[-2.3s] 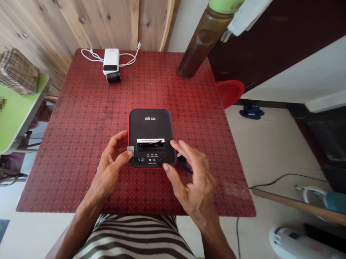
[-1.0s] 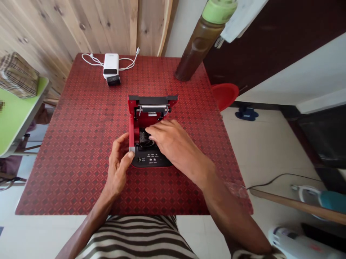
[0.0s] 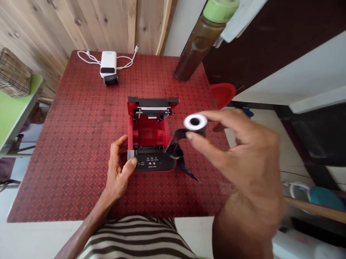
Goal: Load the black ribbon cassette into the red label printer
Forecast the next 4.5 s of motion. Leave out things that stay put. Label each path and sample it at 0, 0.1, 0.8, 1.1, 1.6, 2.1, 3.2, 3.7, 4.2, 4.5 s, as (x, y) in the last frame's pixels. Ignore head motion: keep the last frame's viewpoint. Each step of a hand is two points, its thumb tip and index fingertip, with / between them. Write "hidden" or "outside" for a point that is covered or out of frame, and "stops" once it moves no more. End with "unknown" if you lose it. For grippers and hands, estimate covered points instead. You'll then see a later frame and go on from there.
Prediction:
black ribbon roll with white core: (195, 126) (231, 110) (173, 129) stops
black ribbon roll with white core: (178, 156) (178, 156) (178, 156) (178, 156) (177, 155) (184, 153) (145, 137) (148, 138) stops
left hand: (136, 155)/(129, 137) (135, 155)/(129, 137) (135, 155)/(129, 137) (135, 155)/(130, 137) (135, 155)/(129, 137) (135, 156)/(130, 137) (134, 156)/(130, 137) (134, 156)/(130, 137) (124, 86)/(126, 93) (131, 97)/(125, 98)
right hand: (186, 127)/(189, 118) (210, 114)/(218, 108) (164, 131)/(169, 128) (178, 142)/(176, 135) (170, 157)/(166, 152) (176, 161)/(173, 149) (149, 134)/(144, 137) (152, 144)/(151, 151) (160, 148)/(153, 158) (161, 153)/(152, 158)

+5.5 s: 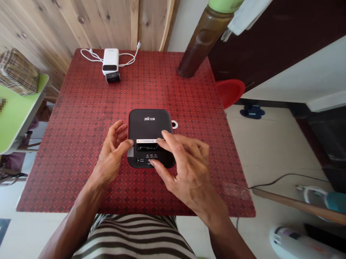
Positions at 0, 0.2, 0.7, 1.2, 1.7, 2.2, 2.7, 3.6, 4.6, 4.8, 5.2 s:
black ribbon roll with white core: hidden hidden hidden hidden (150, 129) (146, 130) (148, 133) (170, 135) (179, 155) stops
left hand: (133, 138)/(125, 121) (133, 138)/(125, 122) (131, 148)/(129, 133) (132, 147)/(131, 133) (132, 149)/(130, 134) (131, 149)/(131, 134) (131, 149)/(131, 134) (132, 149)/(131, 134) (128, 150)/(129, 133) stops
right hand: (155, 154)/(157, 133) (156, 158)/(159, 136) (161, 164)/(178, 141) (161, 166)/(180, 141) (174, 149)/(171, 138) (161, 127)/(161, 127) (151, 136)/(146, 134) (167, 139)/(167, 134) (178, 161)/(184, 142) (185, 138)/(186, 129) (174, 129)/(177, 123)

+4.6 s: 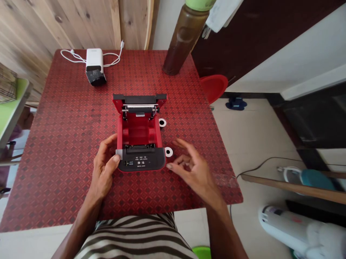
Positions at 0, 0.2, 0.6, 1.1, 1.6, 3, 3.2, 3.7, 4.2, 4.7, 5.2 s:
black ribbon roll with white core: (162, 124) (162, 124) (167, 121) (186, 136) (138, 139) (134, 137) (135, 137) (135, 137) (135, 137) (136, 137) hidden
left hand: (117, 153)/(118, 136) (117, 153)/(117, 136) (118, 153)/(119, 136) (119, 153)/(119, 137) (120, 153)/(120, 137) (120, 153)/(120, 137) (120, 153)/(120, 138) (120, 153)/(120, 137) (120, 152)/(120, 137) (102, 92)/(113, 100) (127, 130)/(125, 116)
right hand: (169, 158)/(174, 140) (174, 135)/(174, 127) (163, 127)/(165, 121) (182, 143)/(181, 134) (141, 141)/(137, 135) (143, 146)/(136, 150) (142, 145)/(142, 155) (145, 145)/(148, 152) (146, 138)/(136, 139) (150, 147)/(142, 149) (150, 154)/(142, 153)

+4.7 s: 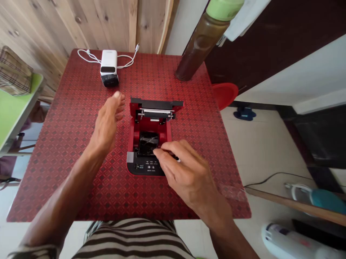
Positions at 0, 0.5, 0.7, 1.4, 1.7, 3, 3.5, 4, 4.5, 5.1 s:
black ribbon roll with white core: (149, 140) hidden hidden hidden hidden (146, 140) (148, 137) (167, 137) (185, 131) (174, 140)
left hand: (118, 93)/(126, 101) (140, 132)/(137, 118) (140, 139)/(138, 123) (140, 137)/(136, 122) (132, 146)/(131, 130) (124, 151)/(129, 135) (127, 151)/(130, 136) (128, 151)/(130, 136) (125, 151)/(127, 136) (124, 151)/(128, 136)
right hand: (162, 152)/(153, 153) (163, 159)/(154, 158) (163, 160)/(151, 161) (156, 161)/(157, 145) (166, 170)/(174, 151) (154, 138)/(146, 140) (147, 139)/(142, 137) (166, 138)/(165, 132) (179, 131)/(189, 131) (171, 145)/(170, 137)

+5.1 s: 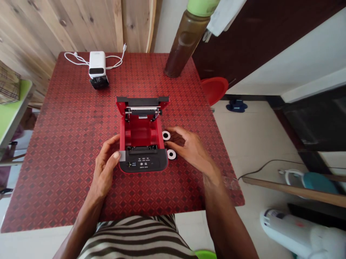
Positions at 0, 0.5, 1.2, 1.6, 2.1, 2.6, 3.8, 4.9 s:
black ribbon roll with white core: (171, 155) (171, 155) (181, 161) (141, 138) (140, 138) (136, 139) (139, 137) hidden
left hand: (117, 151)/(120, 136) (117, 151)/(120, 137) (120, 150)/(122, 137) (120, 151)/(123, 138) (121, 150)/(123, 138) (121, 150)/(123, 138) (107, 122)/(112, 118) (126, 141)/(123, 126)
right hand: (164, 141)/(162, 134) (169, 161)/(172, 152) (179, 170)/(170, 157) (144, 139)/(138, 138) (143, 137)/(139, 137) (141, 142)/(136, 144) (153, 144)/(146, 151) (163, 153)/(155, 139)

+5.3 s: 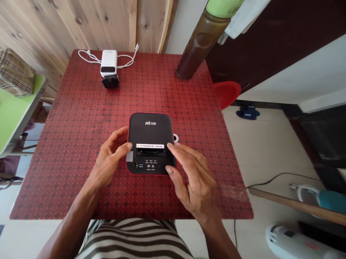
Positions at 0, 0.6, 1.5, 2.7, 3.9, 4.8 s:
black ribbon roll with white core: hidden hidden (148, 140) (146, 137) (210, 155) (176, 167)
left hand: (132, 141)/(131, 129) (133, 149)/(131, 133) (133, 150)/(134, 133) (120, 140)/(129, 137) (123, 142)/(128, 138) (124, 141)/(128, 139)
right hand: (172, 164)/(167, 147) (169, 170)/(177, 151) (167, 169)/(176, 151) (151, 134)/(147, 134) (196, 154)/(204, 153) (177, 171)/(177, 155)

